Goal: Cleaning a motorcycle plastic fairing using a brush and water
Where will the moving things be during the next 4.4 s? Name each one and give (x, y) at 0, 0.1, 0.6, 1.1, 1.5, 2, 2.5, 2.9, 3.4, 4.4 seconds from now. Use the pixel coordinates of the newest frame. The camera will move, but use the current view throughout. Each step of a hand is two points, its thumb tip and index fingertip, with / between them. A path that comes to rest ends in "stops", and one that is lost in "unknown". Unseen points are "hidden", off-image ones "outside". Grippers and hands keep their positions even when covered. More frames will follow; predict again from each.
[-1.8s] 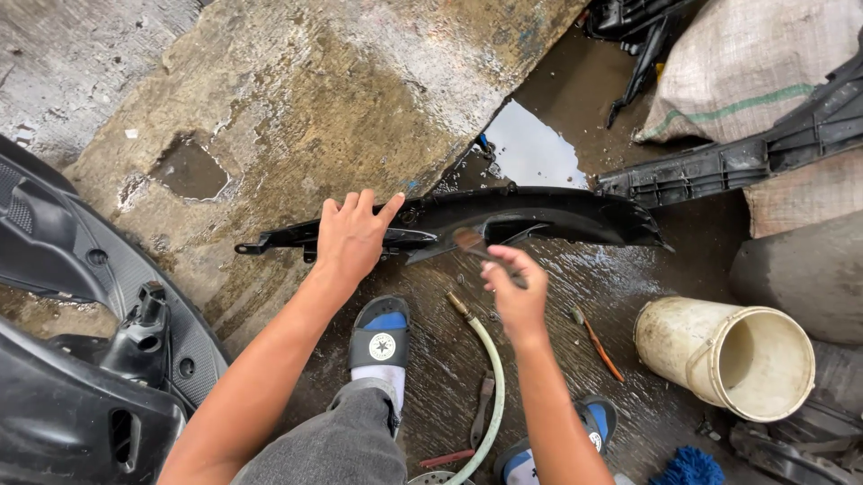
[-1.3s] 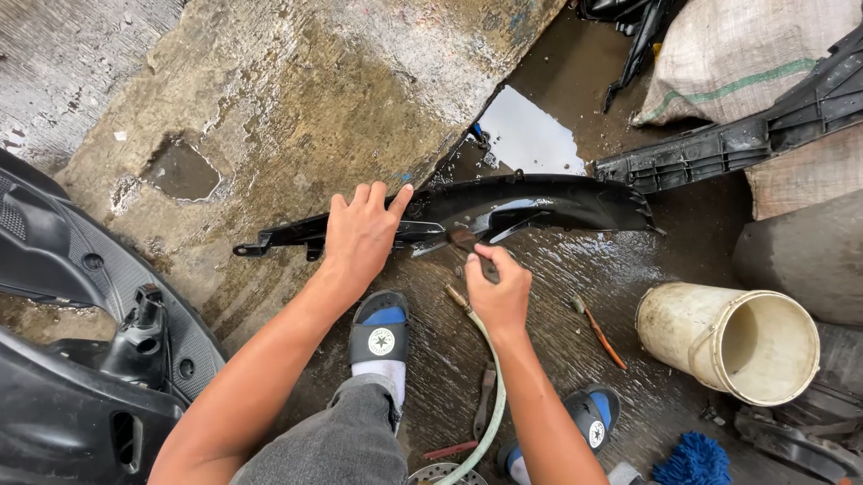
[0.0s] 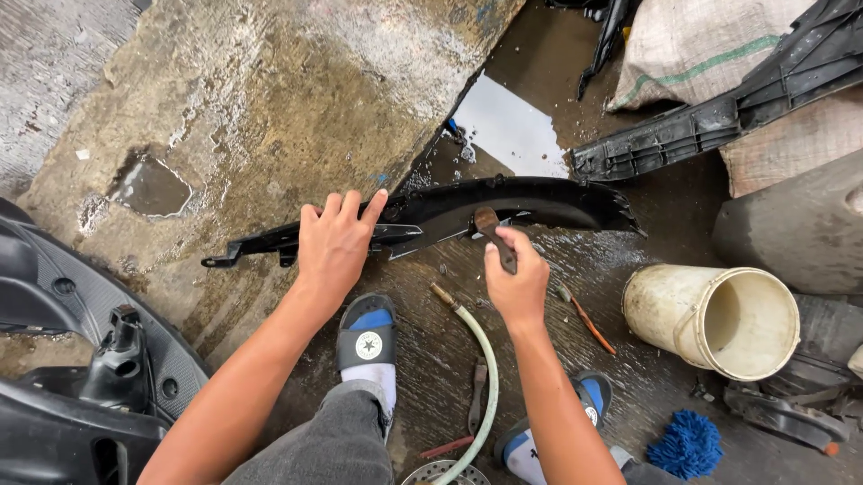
dark-handled flat paintbrush: (496, 238) (478, 244) (435, 253) (440, 252) (511, 235) (464, 251) (441, 266) (415, 271) (418, 278) (424, 250)
right hand: (491, 249)/(495, 232) (469, 255)/(474, 237) (433, 263)/(433, 253) (435, 259)/(432, 253) (509, 240)/(507, 233) (459, 260)/(458, 249) (439, 272)/(439, 263) (413, 276)/(409, 272) (415, 284)/(412, 277) (424, 252)/(418, 252)

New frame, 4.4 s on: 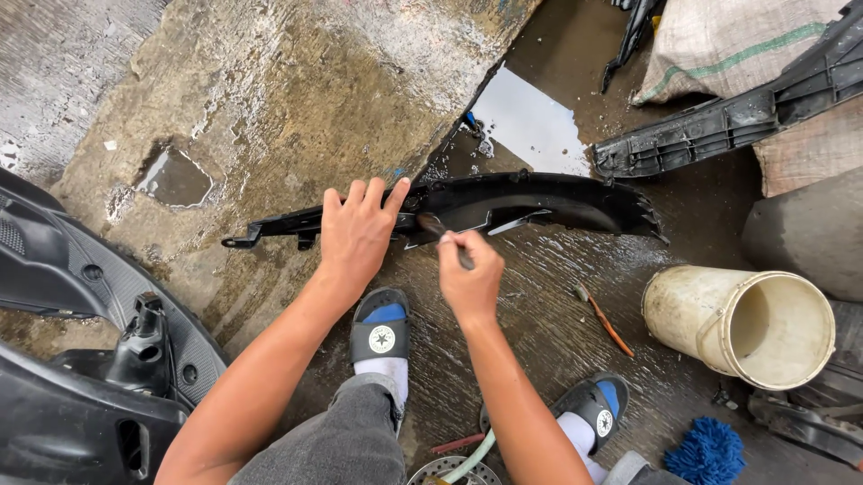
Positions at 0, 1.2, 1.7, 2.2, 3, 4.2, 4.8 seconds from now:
dark-handled flat paintbrush: (446, 240) (441, 269) (443, 259) (473, 250) (482, 230) (480, 212) (463, 218)
right hand: (446, 242)/(440, 241) (436, 277)/(436, 269) (441, 266)/(439, 259) (470, 259)/(470, 252) (480, 239)/(481, 228) (478, 215)/(481, 203) (460, 226)/(461, 213)

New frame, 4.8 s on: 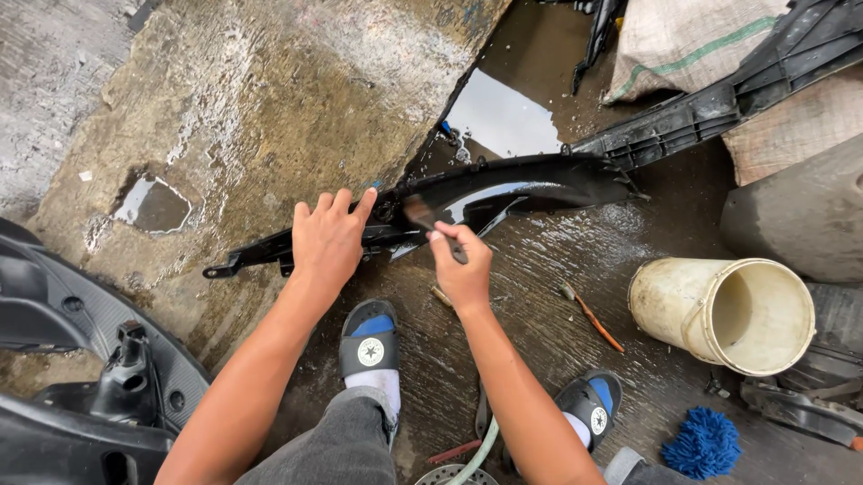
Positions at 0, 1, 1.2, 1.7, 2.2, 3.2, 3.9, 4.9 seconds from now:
dark-handled flat paintbrush: (436, 229) (406, 242) (411, 235) (407, 237) (403, 241) (425, 246) (435, 232) (416, 236)
right hand: (434, 237)/(433, 224) (408, 245)/(405, 237) (412, 241)/(410, 231) (404, 246)/(404, 234) (405, 250)/(401, 240) (426, 251)/(423, 243) (438, 242)/(435, 230) (417, 238)/(412, 232)

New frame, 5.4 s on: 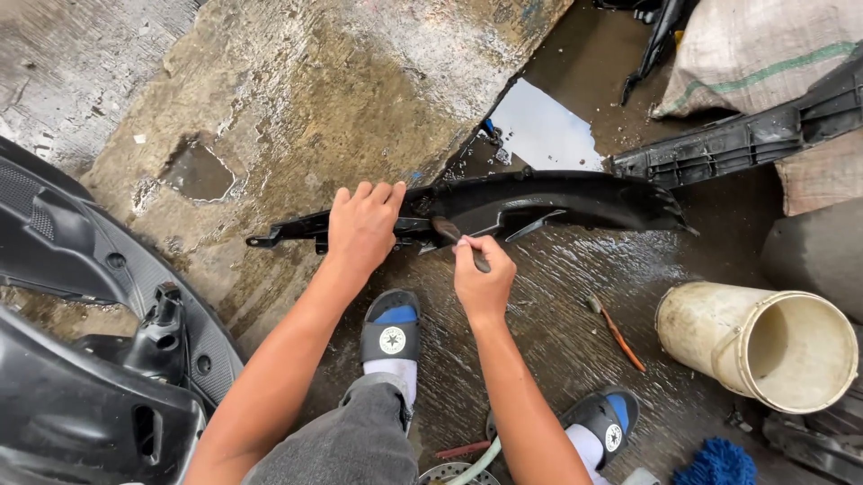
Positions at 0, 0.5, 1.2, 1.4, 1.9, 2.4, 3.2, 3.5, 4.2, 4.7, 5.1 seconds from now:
dark-handled flat paintbrush: (460, 241) (445, 243) (485, 253) (470, 258) (509, 236) (472, 267) (454, 267) (482, 266) (476, 259) (540, 239) (622, 238)
left hand: (383, 226)/(397, 183) (391, 215)/(404, 183) (395, 212)/(411, 180) (397, 210)/(415, 179) (397, 210)/(418, 179) (399, 209)/(414, 181) (398, 208)/(413, 181) (399, 207)/(413, 181) (407, 204)/(421, 181) (405, 212)/(423, 181) (405, 218)/(427, 180)
right hand: (462, 247)/(458, 240) (445, 248)/(440, 244) (485, 262)/(483, 251) (465, 266)/(464, 259) (505, 242)/(505, 234) (469, 271)/(466, 264) (454, 272)/(451, 269) (475, 272)/(473, 268) (468, 269)/(471, 261) (533, 243)/(534, 237) (609, 244)/(616, 237)

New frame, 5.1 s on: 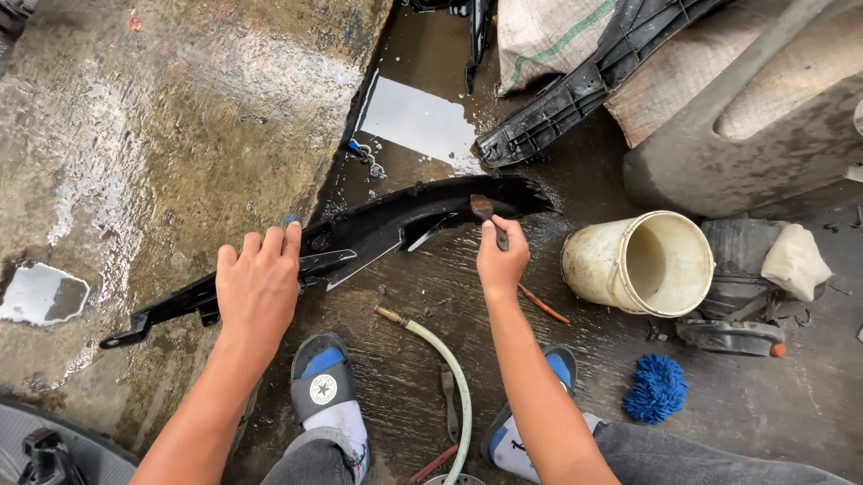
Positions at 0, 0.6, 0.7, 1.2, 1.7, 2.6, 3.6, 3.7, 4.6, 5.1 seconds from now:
long glossy black plastic fairing: (367, 232) (365, 211) (356, 209) (351, 211) (348, 211) (347, 206) (348, 179) (351, 172) (353, 173) (364, 179)
dark-handled flat paintbrush: (491, 220) (470, 224) (446, 234) (407, 240) (412, 234) (428, 206) (435, 260) (428, 258) (340, 269) (341, 266)
left hand: (282, 268)/(291, 225) (271, 283)/(259, 226) (262, 283)/(249, 232) (262, 274)/(253, 229) (265, 273)/(254, 231) (268, 276)/(255, 234) (279, 276)/(252, 238) (286, 269)/(257, 231) (285, 270)/(257, 243) (272, 302)/(256, 284)
right hand: (482, 228)/(486, 220) (465, 231)/(467, 222) (442, 241)/(443, 232) (408, 247)/(402, 240) (411, 243)/(406, 233) (423, 218)/(421, 207) (426, 261)/(427, 256) (417, 260)/(418, 253) (333, 286)/(332, 275) (330, 275)/(327, 271)

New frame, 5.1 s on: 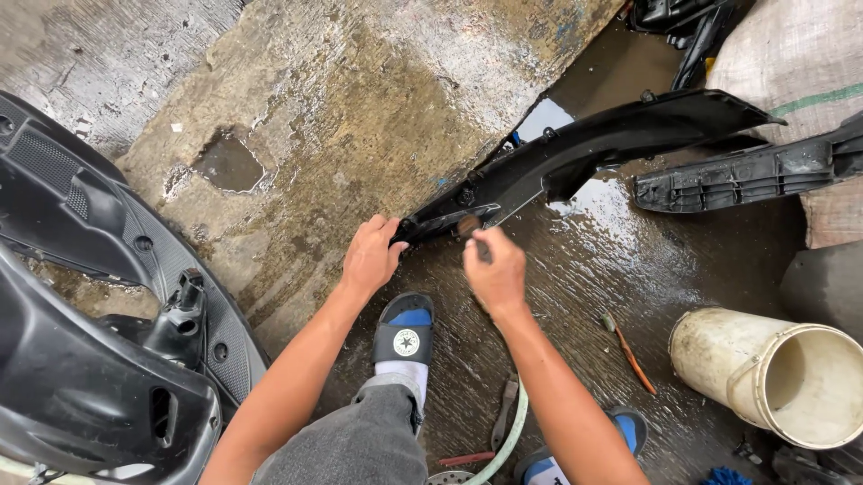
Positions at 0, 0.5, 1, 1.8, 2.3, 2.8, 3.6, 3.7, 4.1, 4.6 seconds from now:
long glossy black plastic fairing: (537, 164) (541, 163) (560, 173) (529, 165) (526, 151) stops
dark-handled flat paintbrush: (476, 237) (523, 217) (587, 294) stops
orange toothbrush: (630, 356) (630, 356) (630, 356) (504, 254) (486, 213) (488, 220) (493, 223) (505, 216) (488, 216) (473, 223)
left hand: (406, 244)/(398, 222) (407, 244)/(399, 222) (413, 247)/(402, 227) (398, 243)/(387, 232) stops
right hand: (471, 243)/(470, 238) (513, 222)/(516, 212) (635, 342)/(646, 320) (517, 263)/(519, 257) (506, 216)/(507, 214) (502, 228)/(502, 223) (501, 241)/(505, 235) (515, 235)/(517, 230) (498, 240)/(497, 238) (480, 248)/(481, 247)

